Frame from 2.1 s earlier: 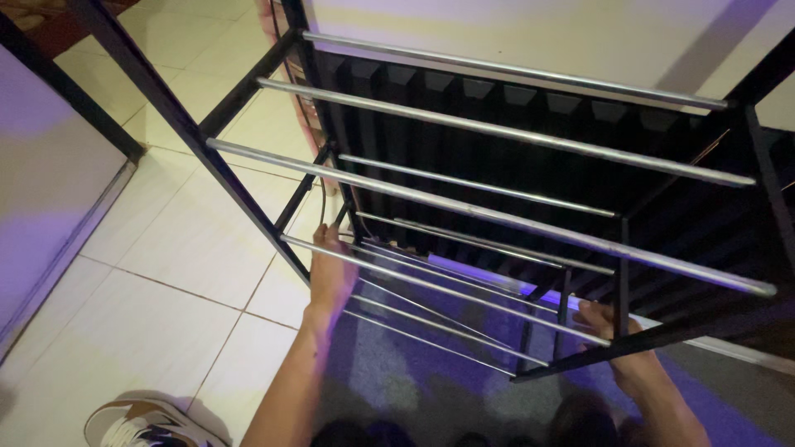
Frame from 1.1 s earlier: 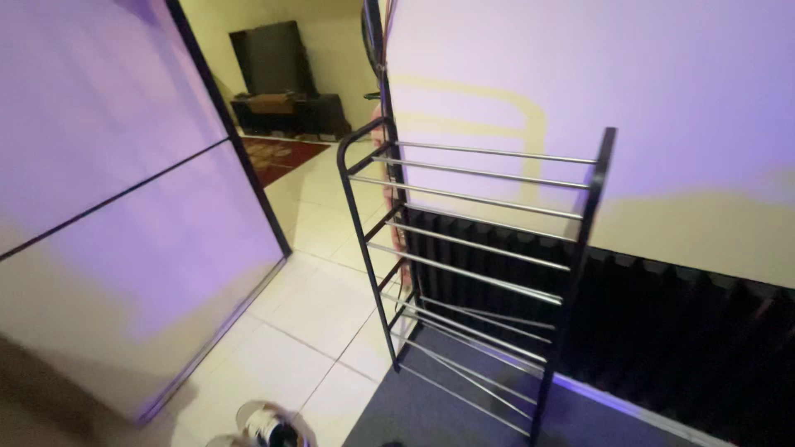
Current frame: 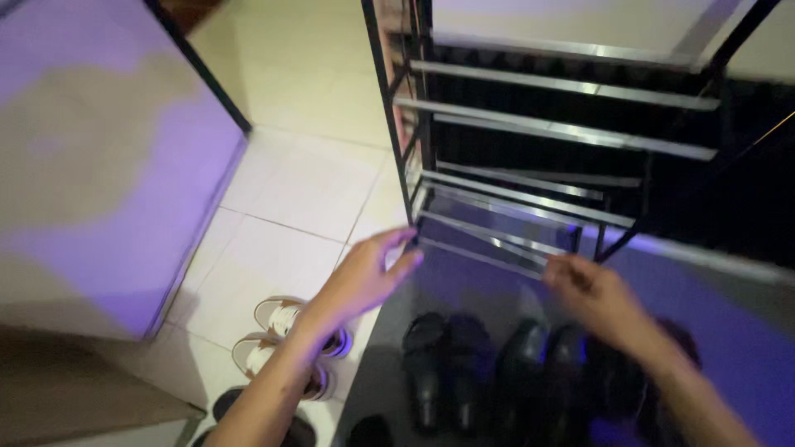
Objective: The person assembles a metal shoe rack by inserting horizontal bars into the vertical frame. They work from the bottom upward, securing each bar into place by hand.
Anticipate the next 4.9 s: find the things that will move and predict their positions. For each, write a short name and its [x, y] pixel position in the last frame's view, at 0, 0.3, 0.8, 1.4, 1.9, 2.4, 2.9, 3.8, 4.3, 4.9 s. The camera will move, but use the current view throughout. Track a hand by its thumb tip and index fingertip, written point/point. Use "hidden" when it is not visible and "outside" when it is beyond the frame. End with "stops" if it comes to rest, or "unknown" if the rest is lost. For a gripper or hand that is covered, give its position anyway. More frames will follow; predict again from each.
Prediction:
black metal shoe rack: [534, 137] [534, 137] [534, 137] [534, 137] [520, 216] [537, 206] [534, 205] [533, 201] stops
silver metal bar: [484, 232] [484, 232] [484, 232] [492, 234] [493, 247] [489, 246] [495, 239] stops
left hand: [422, 253]/[415, 228] [422, 219]/[420, 202] [445, 257]/[437, 252] [517, 259]/[519, 249] [516, 270]/[520, 265] [558, 275]/[560, 274] [561, 265]/[571, 256] stops
right hand: [547, 279]/[546, 261] [492, 255]/[501, 246] [524, 306]/[529, 303] [605, 292]/[606, 295] [597, 287]/[592, 285] [584, 273]/[583, 274] [584, 269]/[580, 264] [584, 265]/[581, 262] stops

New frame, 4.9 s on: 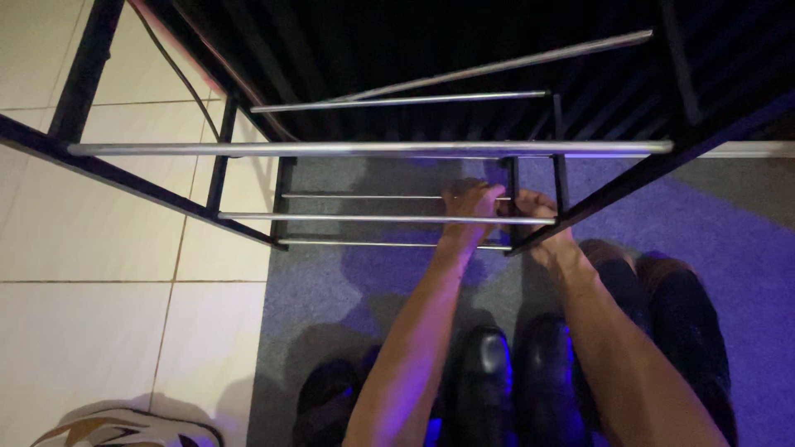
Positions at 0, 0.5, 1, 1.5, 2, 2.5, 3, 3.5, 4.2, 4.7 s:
black metal shoe rack: [391, 143] [391, 142] [392, 146] [394, 147] [392, 145] [393, 146] [393, 146] [390, 146] [399, 146] [407, 145]
left hand: [499, 207]/[503, 197] [499, 208]/[502, 204] [503, 208]/[507, 192] [495, 205]/[504, 200] [496, 204]/[505, 196] [503, 209]/[505, 202] [501, 213]/[503, 199] [493, 215]/[503, 192] [298, 201]/[300, 198] [288, 203]/[287, 199]

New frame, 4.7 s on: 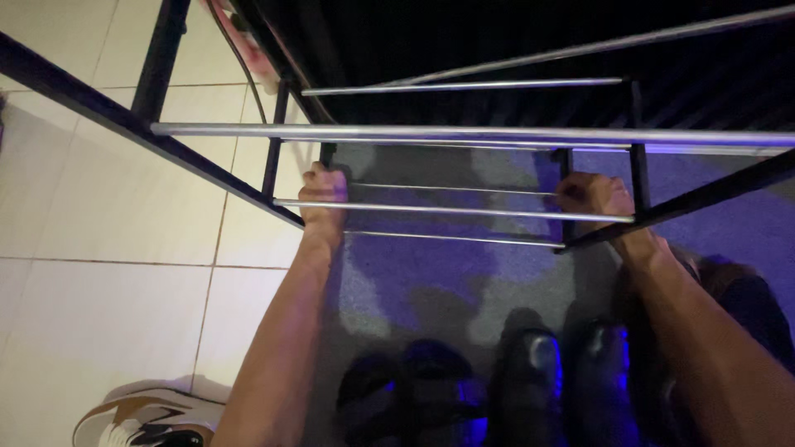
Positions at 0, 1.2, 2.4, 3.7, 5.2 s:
left hand: [328, 191]/[326, 186] [327, 188]/[329, 182] [345, 189]/[350, 164] [494, 159]/[494, 146] [496, 152]/[495, 141]
right hand: [560, 193]/[562, 191] [562, 192]/[560, 191] [609, 215]/[617, 209] [562, 165]/[564, 149] [563, 163]/[565, 156]

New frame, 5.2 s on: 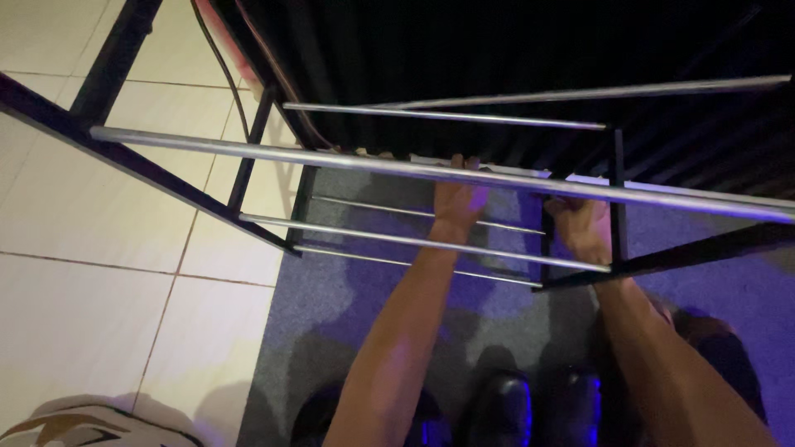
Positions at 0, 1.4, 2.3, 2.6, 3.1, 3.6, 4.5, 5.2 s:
black metal shoe rack: [435, 164] [439, 105] [439, 105] [439, 105] [430, 92] [441, 90] stops
silver metal bar: [584, 93] [584, 93] [511, 103] [479, 81] [454, 72] [457, 73] [464, 66] [457, 65]
left hand: [483, 183]/[483, 171] [387, 383]/[402, 352] [192, 367]/[225, 310] [123, 315]/[138, 310] [37, 38]/[101, 58] [98, 44]/[136, 46] [130, 45]/[144, 54] [123, 27]/[143, 43]
right hand: [548, 201]/[551, 193] [585, 405]/[591, 404] [494, 91]/[480, 90] [503, 69]/[477, 70] [512, 60]/[481, 64] [511, 58]/[481, 65] [516, 60]/[491, 53] [517, 57]/[494, 54]

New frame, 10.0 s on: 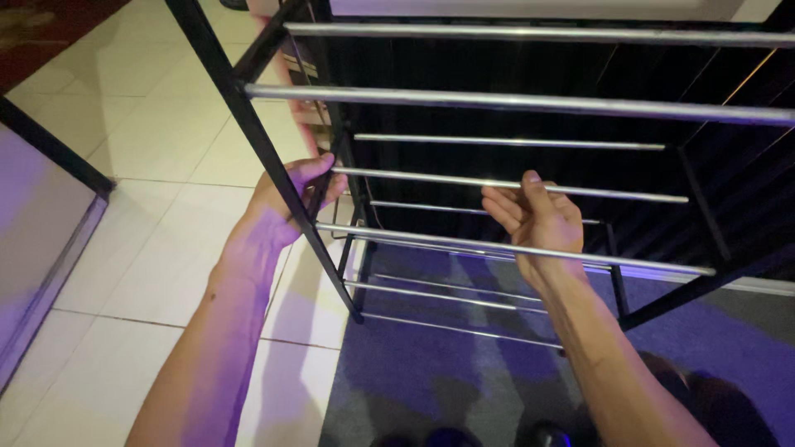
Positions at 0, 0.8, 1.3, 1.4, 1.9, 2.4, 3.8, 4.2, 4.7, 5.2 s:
black metal shoe rack: [497, 189] [497, 185] [498, 181] [498, 181] [498, 181] [526, 168] [545, 156] [535, 165] [540, 165] [579, 162]
silver metal bar: [509, 185] [513, 178] [506, 180] [506, 180] [506, 180] [502, 191] [505, 188] [509, 192] [515, 191] [571, 189]
left hand: [328, 157]/[333, 166] [328, 154]/[334, 163] [298, 172]/[315, 181] [287, 194]/[299, 199] [399, 334]/[392, 336] [689, 210]/[680, 197] [688, 200]/[678, 193] [680, 210]/[678, 200] [695, 206]/[680, 191] [509, 230]/[493, 241]
right hand: [531, 174]/[520, 185] [527, 169]/[523, 182] [533, 183]/[521, 187] [534, 209]/[522, 207] [730, 298]/[710, 298] [738, 203]/[715, 206] [722, 194]/[703, 198] [713, 198]/[696, 199] [724, 197]/[702, 200] outside

